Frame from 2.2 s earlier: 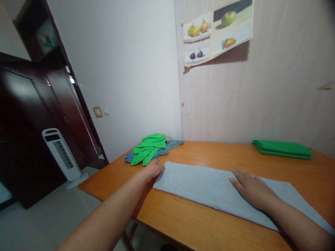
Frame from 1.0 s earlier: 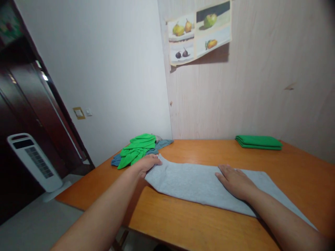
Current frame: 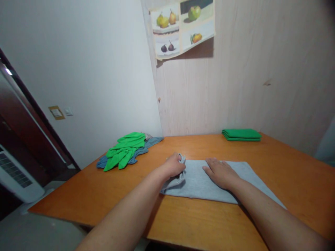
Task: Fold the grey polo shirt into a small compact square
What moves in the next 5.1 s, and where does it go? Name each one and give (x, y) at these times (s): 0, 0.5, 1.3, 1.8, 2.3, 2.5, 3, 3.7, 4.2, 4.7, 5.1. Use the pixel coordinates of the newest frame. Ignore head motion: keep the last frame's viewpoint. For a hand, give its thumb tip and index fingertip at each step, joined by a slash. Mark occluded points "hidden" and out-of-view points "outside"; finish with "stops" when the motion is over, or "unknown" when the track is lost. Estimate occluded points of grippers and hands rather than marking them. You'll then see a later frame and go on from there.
grey polo shirt: (204, 180) (206, 180) (208, 181) (208, 181) (211, 183) (212, 184) (213, 177) (219, 181) (221, 181) (219, 178) (219, 179)
left hand: (185, 171)/(182, 162) (185, 171)/(182, 163) (188, 171)/(188, 164) (185, 166)/(187, 162) (187, 171)/(191, 165) (188, 171)/(191, 165) (185, 169)/(190, 164) (187, 174)/(191, 168) (188, 175)/(191, 168) (187, 173)/(191, 168) (185, 167)/(189, 166)

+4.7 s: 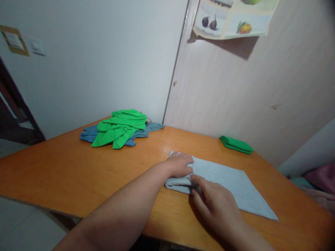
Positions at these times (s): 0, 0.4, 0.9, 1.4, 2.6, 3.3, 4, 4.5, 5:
left hand: (192, 169)/(195, 165) (192, 163)/(193, 163) (189, 162)/(192, 160) (176, 148)/(180, 146) (181, 160)/(184, 156) (193, 167)/(195, 161) (193, 168)/(196, 161) (193, 166)/(194, 160) (193, 170)/(194, 161)
right hand: (197, 193)/(191, 182) (200, 194)/(192, 188) (201, 198)/(193, 187) (198, 163)/(193, 158) (182, 174)/(188, 160) (204, 157)/(199, 156) (195, 193)/(196, 195) (195, 193)/(196, 194) (199, 193)/(195, 196)

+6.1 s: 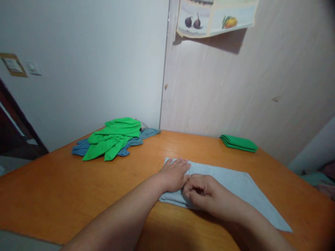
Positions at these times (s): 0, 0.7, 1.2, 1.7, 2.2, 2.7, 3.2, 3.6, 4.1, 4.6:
left hand: (190, 176)/(192, 167) (191, 178)/(192, 166) (192, 178)/(192, 167) (192, 179)/(191, 165) (196, 184)/(191, 165) (199, 206)/(192, 167) unknown
right hand: (192, 198)/(189, 203) (190, 188)/(185, 192) (206, 159)/(202, 159) (198, 167)/(194, 154) (196, 171)/(191, 159) (195, 171)/(190, 160) (197, 172)/(191, 159) (197, 172)/(191, 159) (191, 169)/(190, 160) (188, 176)/(189, 159)

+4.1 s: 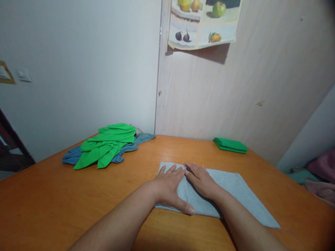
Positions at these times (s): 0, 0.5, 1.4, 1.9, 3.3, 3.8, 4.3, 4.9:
grey polo shirt: (205, 192) (205, 192) (206, 192) (205, 191) (206, 189) (208, 189) (204, 189) (195, 189)
left hand: (188, 213)/(187, 171) (178, 169)/(174, 159) (180, 177)/(174, 164) (194, 192)/(190, 175) unknown
right hand: (186, 173)/(185, 164) (183, 180)/(184, 163) (183, 197)/(181, 169) (199, 162)/(195, 158) (241, 189)/(248, 193) (243, 185)/(243, 189) (223, 174)/(222, 171) (197, 183)/(193, 177)

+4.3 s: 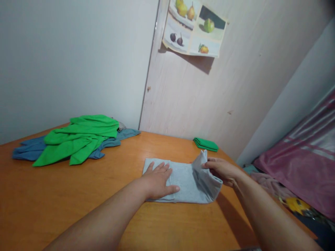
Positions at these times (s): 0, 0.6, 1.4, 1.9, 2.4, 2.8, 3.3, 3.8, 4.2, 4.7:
grey polo shirt: (185, 182) (177, 183) (174, 182) (173, 182) (173, 183) (172, 183) (173, 181) (173, 180) (174, 179) (175, 179)
right hand: (202, 168)/(201, 166) (180, 177)/(176, 172) (179, 167)/(175, 165) (174, 173)/(175, 164) (173, 174)/(175, 164) (173, 174)/(175, 164) (172, 171)/(172, 162) (174, 172)/(172, 163) (177, 172)/(174, 165) (178, 184)/(177, 172)

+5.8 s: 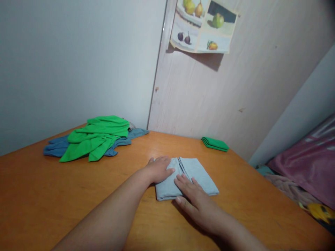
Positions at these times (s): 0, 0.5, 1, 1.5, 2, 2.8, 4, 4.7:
grey polo shirt: (183, 177) (184, 183) (185, 183) (185, 183) (185, 183) (172, 180) (170, 187) (170, 188)
left hand: (175, 170)/(171, 161) (175, 173)/(167, 168) (178, 178)/(178, 171) (178, 179)/(180, 165) (178, 179)/(179, 164) (168, 175)/(169, 159) (180, 171)/(181, 165) (178, 172)/(178, 163)
right hand: (179, 198)/(176, 180) (208, 172)/(212, 176) (201, 177)/(209, 178) (206, 181)/(213, 187) (205, 181)/(208, 178) (183, 203)/(174, 192) (185, 210)/(173, 206) (188, 213)/(184, 192)

